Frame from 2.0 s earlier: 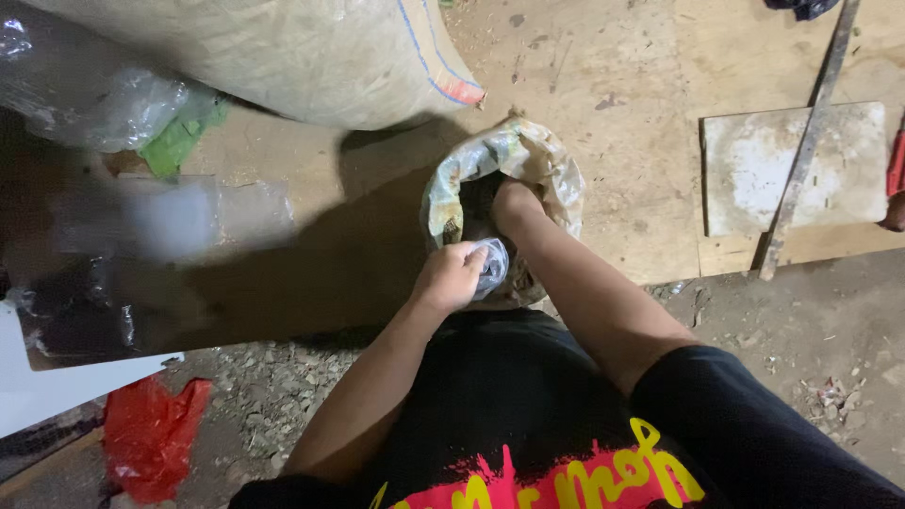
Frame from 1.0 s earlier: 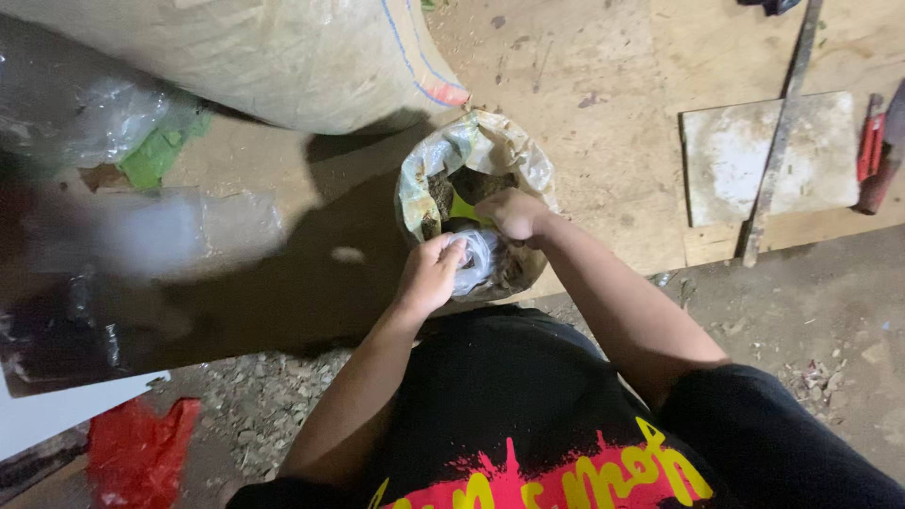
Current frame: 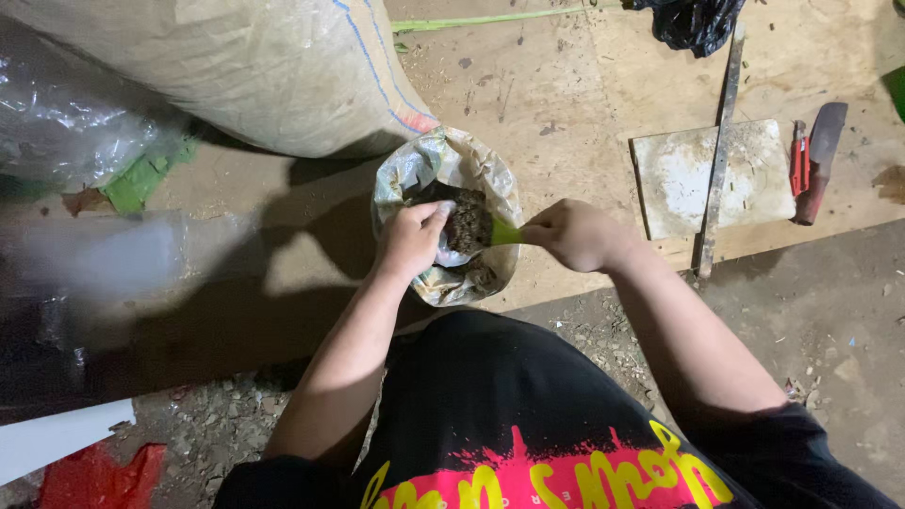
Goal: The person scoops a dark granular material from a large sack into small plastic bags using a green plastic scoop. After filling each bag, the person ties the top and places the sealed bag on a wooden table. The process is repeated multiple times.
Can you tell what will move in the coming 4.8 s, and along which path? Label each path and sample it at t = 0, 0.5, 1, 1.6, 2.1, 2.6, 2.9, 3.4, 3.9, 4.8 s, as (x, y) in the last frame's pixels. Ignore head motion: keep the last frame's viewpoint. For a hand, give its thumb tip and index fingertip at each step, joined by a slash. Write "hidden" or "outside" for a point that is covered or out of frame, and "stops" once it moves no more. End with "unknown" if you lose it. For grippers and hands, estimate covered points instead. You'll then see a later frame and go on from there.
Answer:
green plastic scoop: (503, 232) (482, 222) (483, 211) (486, 202) (494, 164) (485, 146) (498, 130) (493, 134) (466, 136) (451, 160)
small clear plastic bag: (454, 240) (459, 235) (457, 230) (450, 222) (448, 221) (446, 228) (448, 228) (450, 224) (432, 230) (423, 236)
left hand: (446, 206)/(448, 201) (443, 208)/(448, 213) (442, 196)/(445, 188) (425, 198)/(428, 190) (420, 205)/(425, 196) (419, 208)/(423, 200) (422, 205)/(421, 202) (427, 203)/(433, 200) (406, 220)/(397, 224) (405, 229)/(406, 229)
right hand: (520, 232)/(523, 241) (507, 231)/(515, 247) (499, 223)/(517, 246) (505, 220)/(528, 249) (496, 218)/(514, 221) (468, 220)/(486, 207) (476, 216)/(501, 205) (474, 215)/(498, 205) (459, 215)/(476, 207) (444, 217)/(444, 205)

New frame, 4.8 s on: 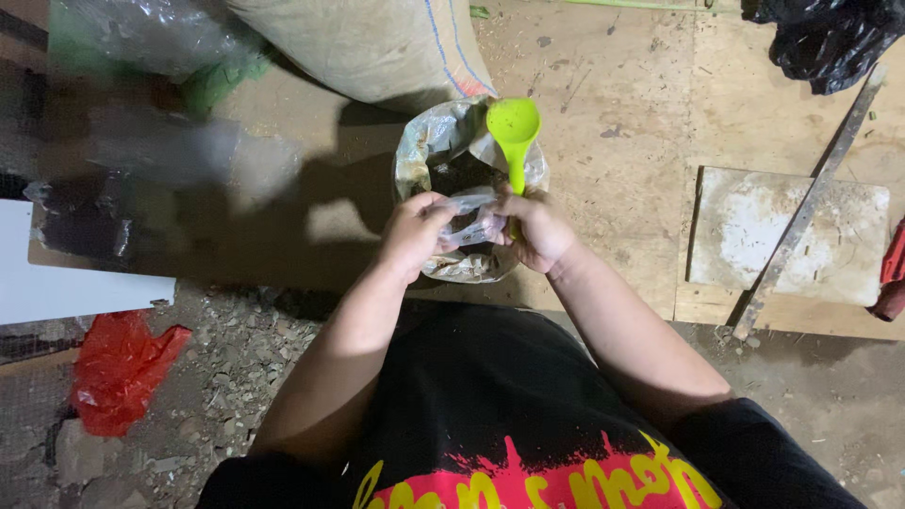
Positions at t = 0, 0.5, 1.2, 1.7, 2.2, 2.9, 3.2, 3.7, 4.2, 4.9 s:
green plastic scoop: (515, 147) (528, 141) (544, 117) (545, 138) (511, 139) (494, 195) (520, 189) (498, 177) (454, 194) (490, 187)
small clear plastic bag: (470, 219) (468, 218) (482, 208) (478, 213) (470, 225) (473, 256) (468, 256) (462, 256) (461, 248) (466, 240)
left hand: (453, 209)/(455, 208) (461, 219)/(450, 199) (475, 195)/(462, 178) (451, 192)/(465, 186) (459, 198)/(466, 194) (466, 236)/(465, 229) (464, 242)/(463, 249) (458, 246)/(458, 253) (455, 242)/(452, 249) (451, 228)/(453, 236)
right hand: (495, 205)/(497, 193) (490, 213)/(507, 195) (509, 205)/(527, 186) (510, 210)/(520, 194) (483, 222)/(495, 191) (510, 239)/(524, 241) (502, 227)/(507, 222) (496, 217)/(501, 217) (469, 199)/(462, 194) (520, 202)/(507, 193)

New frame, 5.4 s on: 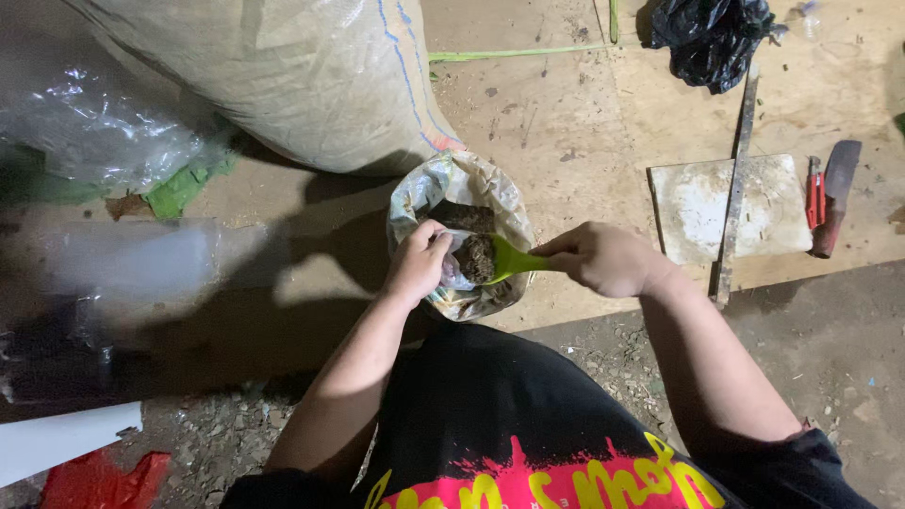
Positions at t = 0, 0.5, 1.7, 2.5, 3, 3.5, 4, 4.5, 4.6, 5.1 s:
green plastic scoop: (509, 260) (489, 259) (520, 227) (469, 259) (452, 270) (449, 262) (487, 264) (505, 229) (501, 228) (482, 214)
small clear plastic bag: (458, 263) (467, 264) (454, 229) (442, 203) (441, 211) (438, 207) (440, 210) (454, 228) stops
left hand: (450, 235)/(452, 239) (460, 240)/(457, 244) (432, 190)/(431, 189) (418, 193)/(412, 191) (417, 199)/(412, 196) (414, 194)/(408, 192) (417, 201)/(411, 200) (441, 210)/(439, 212) (443, 209)/(440, 212) (435, 204)/(433, 203)
right hand: (547, 261)/(538, 259) (518, 269)/(523, 279) (546, 244)/(555, 252) (472, 292)/(488, 276) (471, 270)/(484, 278) (466, 263)/(465, 261) (530, 266)/(522, 268) (540, 233)/(541, 238) (520, 231)/(536, 244) (506, 242)/(520, 238)

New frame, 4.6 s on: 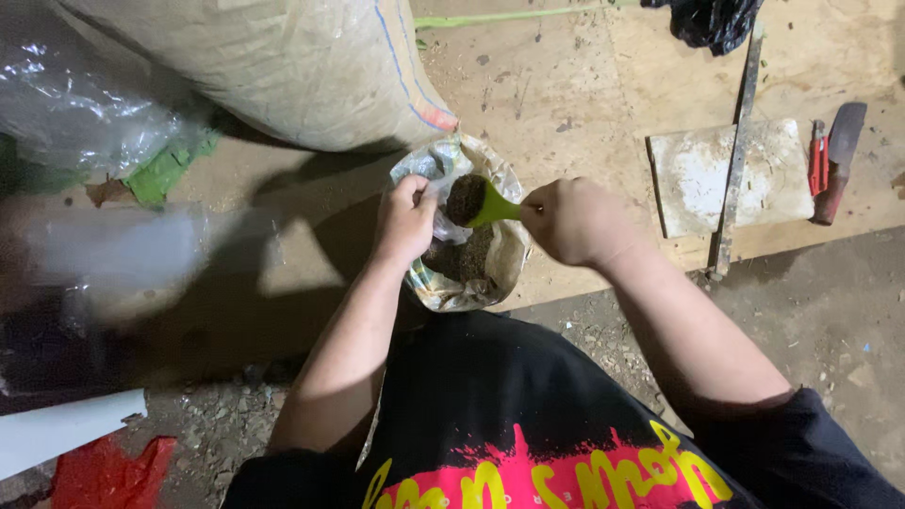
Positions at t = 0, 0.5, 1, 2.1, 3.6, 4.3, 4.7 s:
green plastic scoop: (495, 206) (475, 192) (489, 248) (422, 255) (456, 205) (466, 244) (451, 253)
small clear plastic bag: (448, 212) (448, 210) (439, 198) (421, 211) (427, 214) (410, 208) (405, 207)
left hand: (436, 189)/(433, 193) (428, 185)/(425, 184) (417, 176)/(414, 179) (395, 202)/(385, 197) (399, 187)/(398, 187) (375, 176)/(378, 182) (371, 184)/(375, 191)
right hand: (514, 210)/(531, 223) (500, 220)/(515, 217) (533, 256)/(532, 261) (431, 261)/(430, 259) (478, 223)/(494, 232) (514, 262)/(508, 258) (431, 247)/(440, 250)

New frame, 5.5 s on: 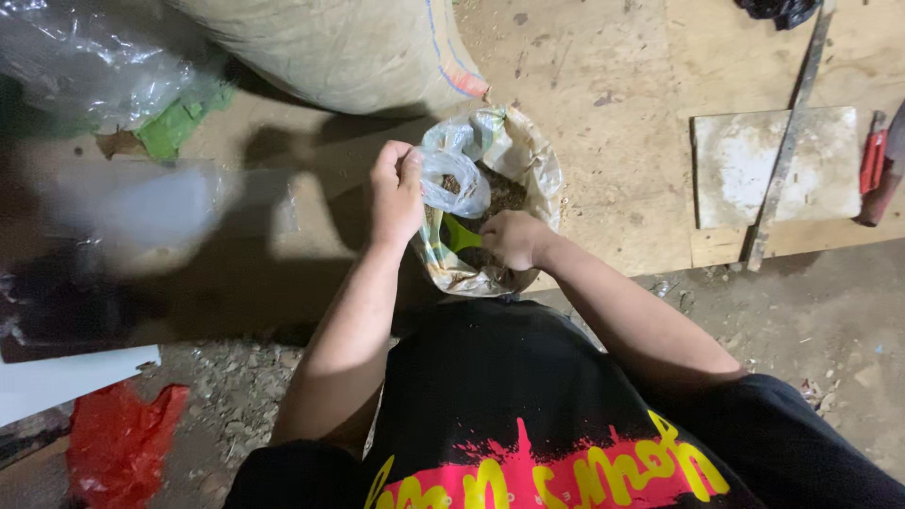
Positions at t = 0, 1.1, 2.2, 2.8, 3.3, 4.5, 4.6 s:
green plastic scoop: (464, 236) (489, 180) (499, 59) (502, 46) (499, 87) (480, 122) (492, 116)
small clear plastic bag: (454, 185) (458, 188) (480, 180) (493, 184) (487, 196) (483, 218) (486, 218)
left hand: (417, 152)/(419, 159) (431, 150)/(433, 158) (453, 148)/(452, 149) (465, 160)/(453, 154) (465, 168)/(461, 170) (456, 198)/(468, 190) (452, 195)/(472, 195)
right hand: (483, 239)/(481, 237) (517, 201)/(522, 190) (516, 143)/(538, 139) (505, 144)/(527, 126) (497, 169)/(520, 163) (498, 223)/(499, 191) (503, 220)/(507, 191)

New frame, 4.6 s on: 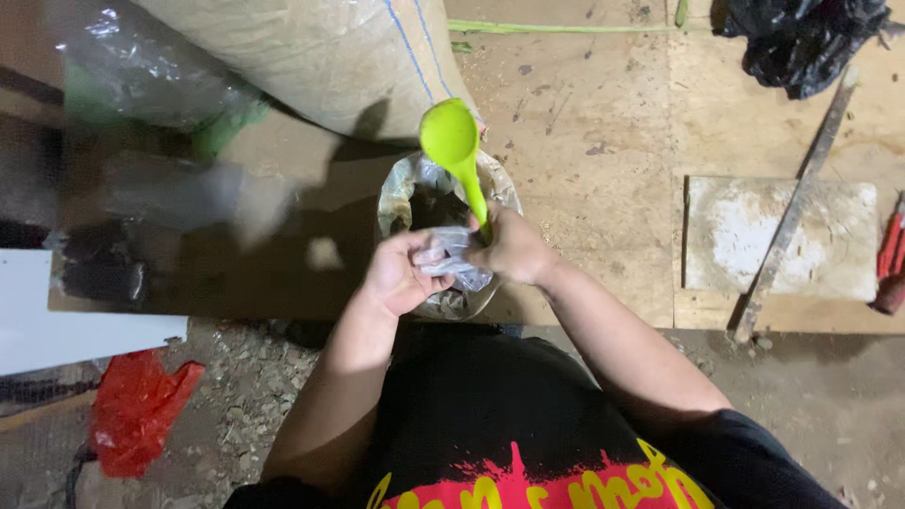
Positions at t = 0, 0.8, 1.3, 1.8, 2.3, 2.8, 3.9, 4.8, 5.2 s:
green plastic scoop: (462, 161) (480, 209) (457, 227) (476, 231) (517, 246) (476, 259) (496, 175) (479, 82) (462, 120)
small clear plastic bag: (454, 256) (481, 303) (465, 300) (464, 293) (460, 264) (461, 256) (453, 250) (418, 204) (415, 206)
left hand: (425, 231)/(445, 233) (472, 281)/(471, 293) (461, 281)/(461, 291) (457, 285)/(458, 289) (453, 245)/(453, 254) (451, 231)/(449, 228) (441, 225)/(444, 227) (417, 235)/(399, 169) (419, 213)/(422, 199)
right hand: (468, 260)/(474, 232) (494, 250)/(498, 251) (474, 237)/(474, 239) (506, 246)/(495, 251) (557, 270)/(546, 267) (488, 277)/(504, 304) (461, 249)/(482, 245) (455, 187)/(476, 179) (474, 187)/(472, 210)

